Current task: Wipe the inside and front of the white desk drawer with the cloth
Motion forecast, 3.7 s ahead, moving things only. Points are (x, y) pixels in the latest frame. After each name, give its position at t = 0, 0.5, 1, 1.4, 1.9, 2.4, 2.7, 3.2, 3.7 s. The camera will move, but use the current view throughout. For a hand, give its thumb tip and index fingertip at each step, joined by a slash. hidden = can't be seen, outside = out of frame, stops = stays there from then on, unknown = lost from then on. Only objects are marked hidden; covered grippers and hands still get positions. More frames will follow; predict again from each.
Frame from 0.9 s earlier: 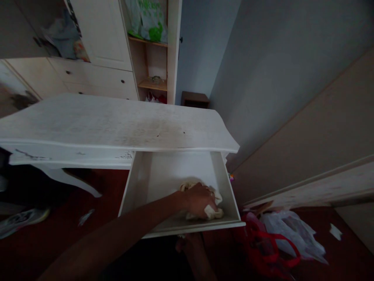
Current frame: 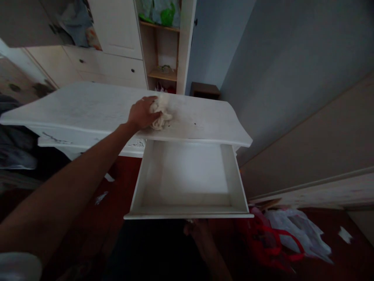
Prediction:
cream cleaning cloth: (160, 112) (158, 112) (159, 111) (159, 112) (158, 113) (158, 113) (158, 113) (158, 114) (154, 133)
white desk drawer: (189, 180) (187, 178) (188, 176) (185, 170) (188, 156) (189, 150) (189, 148) stops
left hand: (162, 111)/(157, 98) (162, 114)/(150, 105) (159, 119)/(151, 104) (160, 118)/(151, 104) (158, 119)/(151, 105) (158, 118)/(151, 105) (157, 119)/(151, 106) (152, 123)/(150, 109) (146, 145)/(145, 133)
right hand: (194, 216)/(188, 221) (195, 216)/(186, 223) (199, 214)/(188, 218) (194, 200)/(186, 206) (193, 166)/(187, 173) (191, 147)/(186, 152) (191, 145)/(186, 149) (202, 143)/(199, 145) (228, 122)/(230, 123)

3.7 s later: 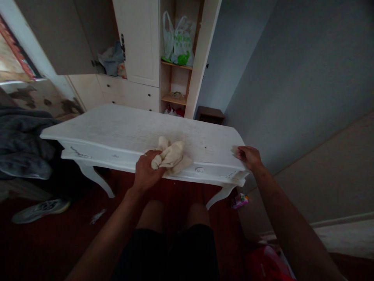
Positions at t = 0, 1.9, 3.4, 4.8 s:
cream cleaning cloth: (171, 155) (210, 183) hidden (211, 157)
left hand: (163, 166)/(163, 155) (208, 178)/(202, 169) unknown

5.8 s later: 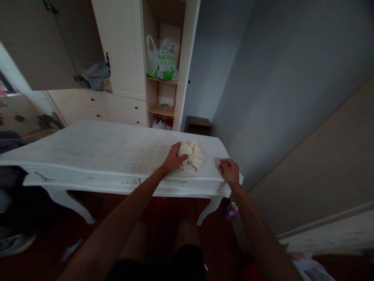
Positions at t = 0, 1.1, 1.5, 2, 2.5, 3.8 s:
white desk drawer: (184, 184) (183, 184) (184, 184) (184, 193) (183, 207) (183, 229)
left hand: (186, 155)/(181, 143) (180, 183)/(185, 187) (182, 184)/(186, 186) (182, 199)/(187, 202) (184, 231)/(188, 237) (185, 280)/outside

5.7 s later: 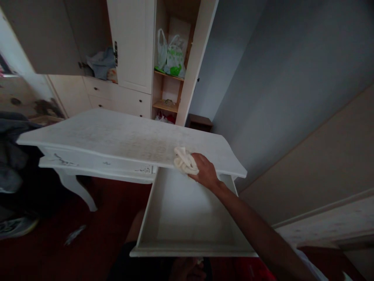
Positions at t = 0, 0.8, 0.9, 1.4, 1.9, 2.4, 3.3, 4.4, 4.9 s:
cream cleaning cloth: (185, 161) (207, 184) (204, 182) (183, 178) (162, 182) (160, 214) (197, 222) hidden hidden
right hand: (189, 171)/(188, 157) (208, 184)/(214, 178) (205, 180)/(210, 175) (181, 175)/(192, 169) (159, 184)/(162, 171) (158, 219)/(157, 208) (205, 239)/(199, 229) unknown

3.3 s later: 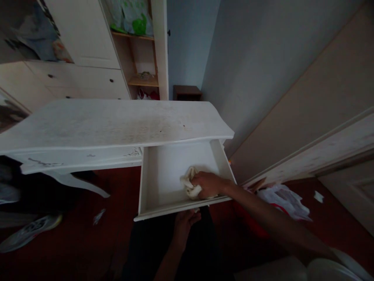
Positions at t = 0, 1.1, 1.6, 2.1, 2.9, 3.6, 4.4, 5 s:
cream cleaning cloth: (192, 184) hidden hidden (156, 167) (141, 171) (174, 201) (207, 150) (204, 152)
white desk drawer: (185, 177) (188, 176) (191, 176) (192, 176) (191, 172) (187, 174) stops

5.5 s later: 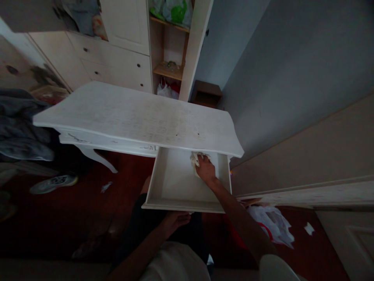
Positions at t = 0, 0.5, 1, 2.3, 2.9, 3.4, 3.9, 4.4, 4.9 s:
cream cleaning cloth: (198, 161) (197, 162) (187, 161) (172, 194) (207, 190) (208, 169) (186, 164) (164, 167) (158, 190)
right hand: (197, 163)/(198, 155) (197, 163)/(199, 155) (178, 158)/(178, 149) (175, 198)/(169, 190) (212, 190)/(207, 183) (215, 161)/(216, 157) (190, 153)/(190, 150) (165, 153)/(166, 150) (153, 201)/(158, 181)

